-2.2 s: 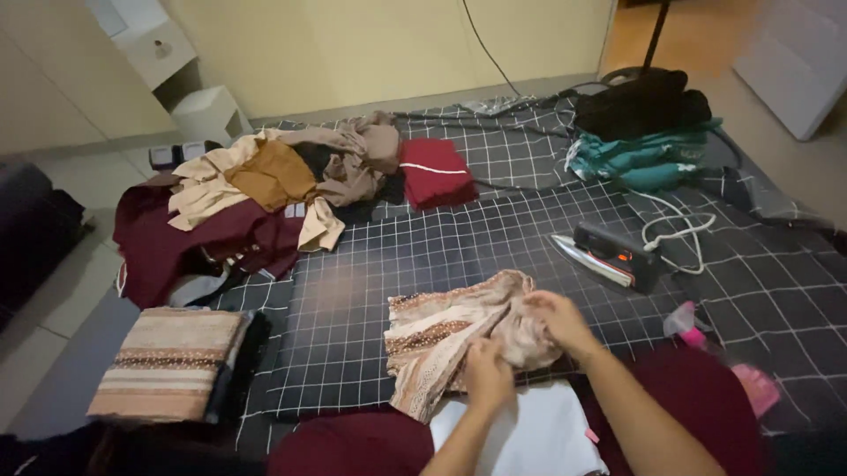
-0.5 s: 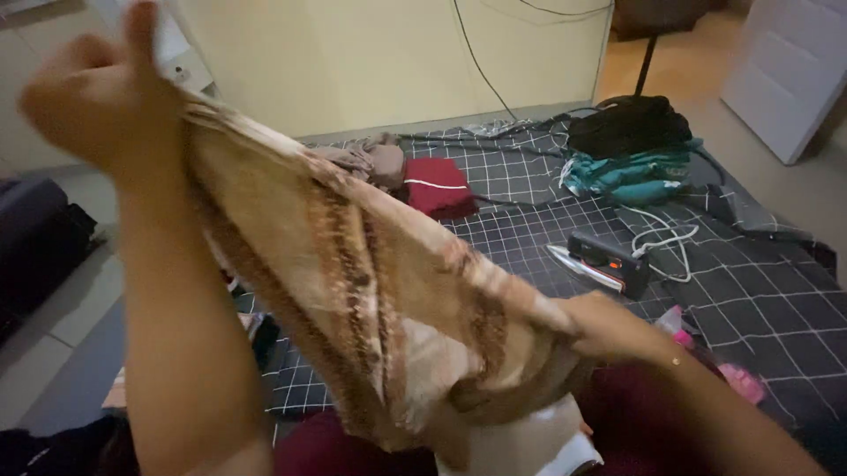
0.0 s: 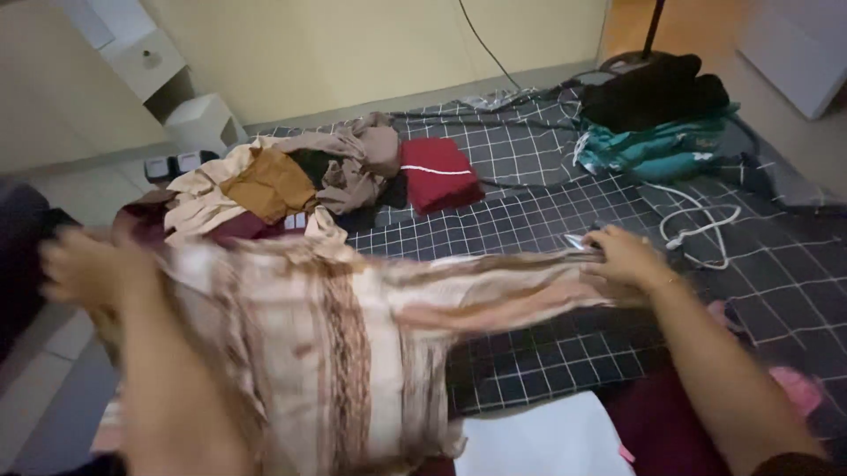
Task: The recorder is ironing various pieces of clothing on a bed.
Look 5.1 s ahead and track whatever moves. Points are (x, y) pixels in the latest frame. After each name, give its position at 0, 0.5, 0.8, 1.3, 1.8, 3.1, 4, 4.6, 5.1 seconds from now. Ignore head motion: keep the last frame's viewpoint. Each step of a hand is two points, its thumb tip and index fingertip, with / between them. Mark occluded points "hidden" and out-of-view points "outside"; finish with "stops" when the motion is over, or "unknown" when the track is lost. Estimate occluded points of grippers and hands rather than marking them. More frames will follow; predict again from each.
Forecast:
beige and brown striped long-sleeve shirt: (331, 337) (317, 358) (310, 357) (322, 315) (318, 340) (287, 392) (541, 234) stops
clear spray bottle with pink nozzle: (781, 377) (781, 377) (781, 377) (781, 377) (781, 377) (551, 369) (618, 329) outside (788, 313)
left hand: (123, 218)/(87, 238) (358, 337)/(337, 329) (308, 313)/(310, 311) (320, 294)/(302, 279) (379, 361)/(377, 355) (382, 411)/(373, 420) (442, 308)/(443, 305) (590, 220)/(602, 221) (569, 244)/(578, 258)
right hand: (584, 270)/(586, 246) (562, 275)/(562, 270) (542, 270)/(538, 263) (506, 294)/(505, 274) (556, 303)/(549, 296) (523, 329)/(513, 316) (561, 302)/(574, 306) (733, 317)/(724, 314) (641, 286)/(647, 278)

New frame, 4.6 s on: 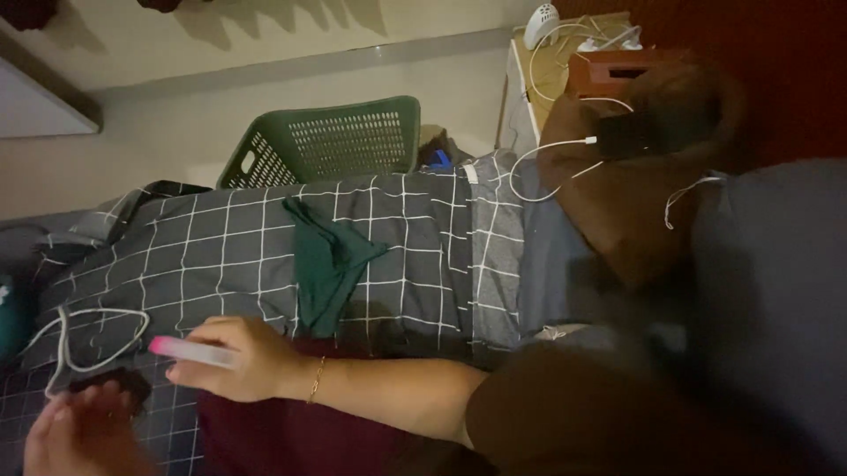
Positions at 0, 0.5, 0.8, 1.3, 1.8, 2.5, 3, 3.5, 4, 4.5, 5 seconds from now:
clear spray bottle with pink nozzle: (205, 354) (100, 461) outside outside (263, 272) (288, 203) (255, 215) (211, 262) (213, 332) outside outside
green plastic laundry basket: (324, 145) (324, 145) (324, 145) (324, 145) (324, 145) (348, 153) (364, 115) (373, 101) (376, 113) (376, 113) hidden
dark green cloth: (324, 262) (324, 262) (324, 262) (324, 262) (305, 323) hidden hidden (287, 315) stops
left hand: (63, 414)/(77, 395) outside/(95, 463) outside outside (288, 284)/(262, 259) (311, 211)/(292, 194) (286, 222)/(266, 203) (254, 266)/(225, 247) (250, 329)/(220, 318) outside outside
right hand: (173, 385)/(187, 368) outside/(91, 464) outside (200, 416)/(163, 367) (295, 297)/(287, 280) (435, 166)/(459, 154) (452, 157)/(452, 147) (437, 161)/(448, 154) (418, 287)/(403, 263) (479, 309)/(470, 308) outside

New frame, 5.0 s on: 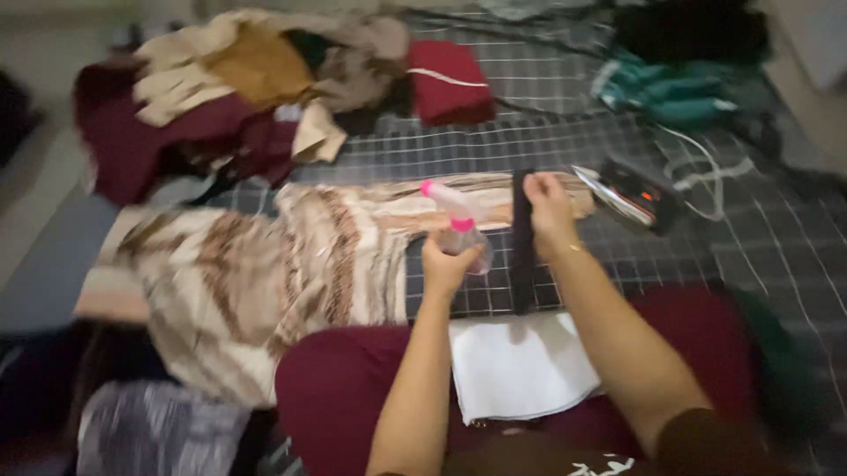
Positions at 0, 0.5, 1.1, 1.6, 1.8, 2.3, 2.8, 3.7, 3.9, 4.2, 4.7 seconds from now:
black clothes iron: (626, 196) (626, 196) (626, 196) (630, 198) (632, 195) (449, 204) (544, 198) (402, 225) (382, 207) (476, 187) (498, 191)
clear spray bottle with pink nozzle: (461, 231) (507, 231) (528, 240) (533, 382) (574, 349) stops
black fabric strip: (523, 241) (707, 209) hidden hidden hidden hidden hidden hidden hidden hidden hidden
left hand: (481, 246)/(459, 227) (525, 247)/(505, 230) (543, 256)/(520, 237) (533, 389)/(529, 368) (503, 360)/(507, 330) (413, 311)/(406, 300) (360, 219)/(333, 204) (352, 214)/(343, 199) (349, 215)/(338, 200) (362, 216)/(330, 194) (457, 214)/(443, 203)
right hand: (533, 177)/(527, 180) (676, 197)/(733, 181) (798, 278)/(825, 263) (609, 185)/(626, 150) (617, 177)/(640, 165) (428, 205)/(441, 189) (529, 189)/(544, 182) (392, 224)/(407, 214) (374, 205)/(388, 194) (463, 182)/(471, 177) (485, 192)/(499, 184)

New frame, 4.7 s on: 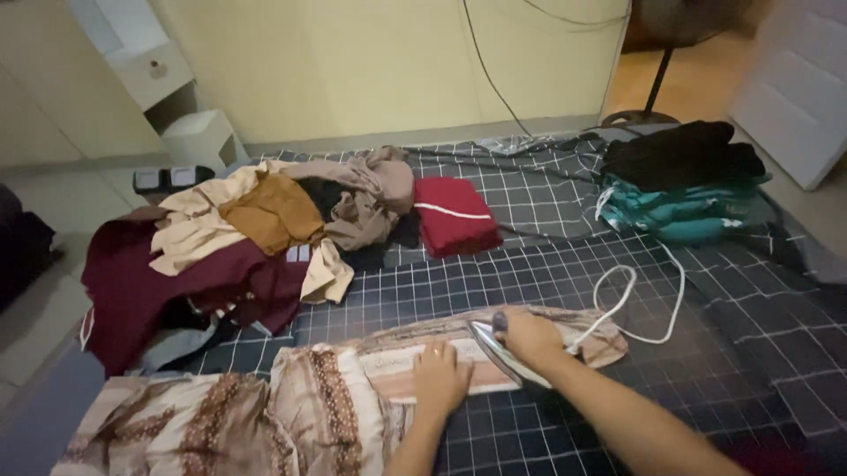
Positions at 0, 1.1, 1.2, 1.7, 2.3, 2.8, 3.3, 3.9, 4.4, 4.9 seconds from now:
beige and brown striped long-sleeve shirt: (304, 403) (304, 403) (304, 403) (304, 403) (304, 403) (304, 403) (375, 375) (413, 441) (334, 194) (390, 329)
black clothes iron: (516, 350) (583, 323) (598, 318) (638, 319) (816, 330) (648, 313) (725, 325) stops
left hand: (467, 364)/(450, 350) (410, 362)/(376, 336) (399, 360)/(364, 336) (389, 363)/(356, 340) (382, 359)/(354, 340) (366, 356)/(346, 334) (265, 299)/(263, 300) (394, 397)/(397, 382) (114, 57)/(121, 59) (300, 402)/(293, 395)
right hand: (495, 337)/(508, 326) (575, 314)/(585, 305) (588, 317)/(598, 309) (621, 292)/(645, 289) (721, 298)/(730, 287) (607, 302)/(618, 295) (583, 294)/(571, 293) (717, 315)/(711, 301) (702, 149)/(697, 144) (623, 361)/(618, 352)

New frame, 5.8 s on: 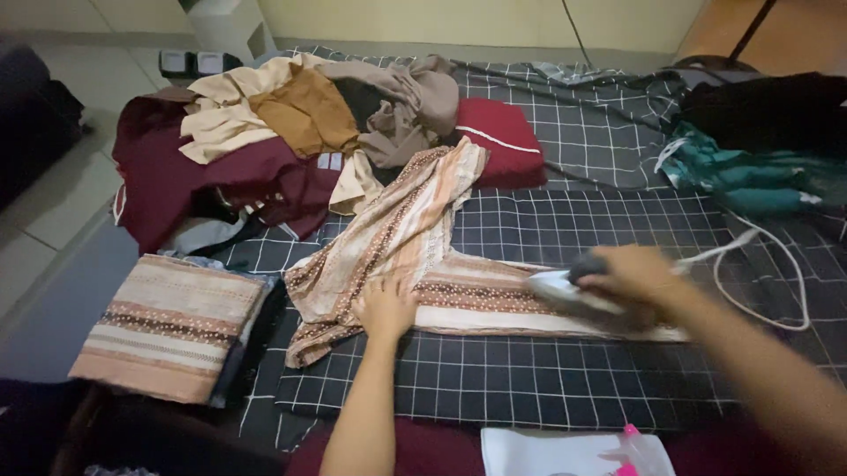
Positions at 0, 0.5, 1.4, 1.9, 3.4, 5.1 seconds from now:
beige and brown striped long-sleeve shirt: (404, 264) (404, 264) (404, 264) (404, 264) (472, 252) (373, 320)
black clothes iron: (593, 294) (467, 301) (456, 325) (605, 298) (720, 257) (720, 257)
left hand: (412, 292)/(398, 273) (399, 294)/(382, 265) (386, 260)/(381, 253) (496, 326)/(476, 278) (372, 183)/(340, 166) (110, 170)/(110, 185)
right hand: (581, 285)/(585, 271) (459, 275)/(466, 261) (442, 322)/(440, 305) (576, 283)/(590, 273) (538, 342)/(537, 305) (713, 335)/(715, 325)

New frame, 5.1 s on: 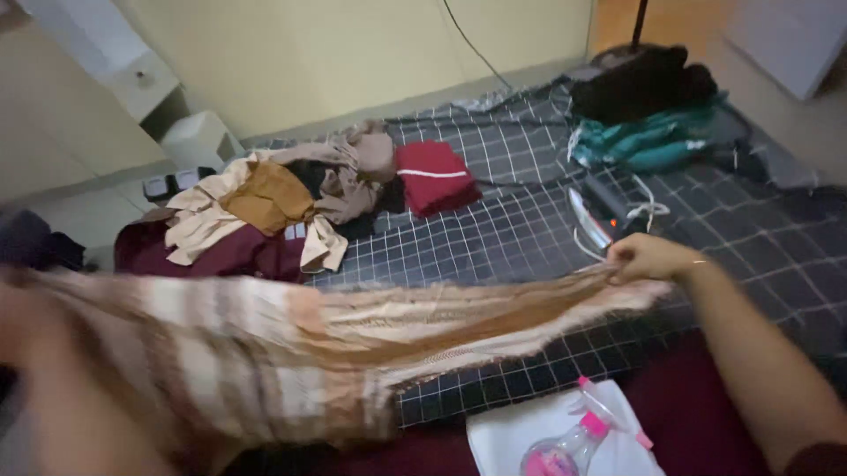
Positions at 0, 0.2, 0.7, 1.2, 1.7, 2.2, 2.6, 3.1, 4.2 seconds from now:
beige and brown striped long-sleeve shirt: (298, 357) (326, 388) (338, 370) (338, 373) (280, 402) (280, 402) (280, 402) (301, 388) (294, 385)
black clothes iron: (602, 214) (602, 214) (602, 214) (602, 214) (602, 214) (602, 214) (602, 214) (602, 214) (400, 320)
clear spray bottle with pink nozzle: (580, 439) (580, 439) (580, 439) (580, 439) (545, 456) (498, 389) (539, 387) (559, 406) (472, 461)
left hand: (62, 299)/(65, 312) (226, 313)/(214, 300) (327, 318)/(325, 315) (335, 321)/(319, 297) (540, 461)/(529, 408) (512, 393)/(505, 363) (301, 345)/(298, 343) (342, 321)/(337, 315) (331, 334)/(311, 325)
right hand: (611, 284)/(612, 275) (587, 287)/(592, 279) (593, 282)/(598, 280) (546, 317)/(542, 286) (570, 408)/(555, 375) (476, 361)/(471, 335) (512, 332)/(506, 326) (525, 392)/(530, 386) (383, 313)/(401, 297)

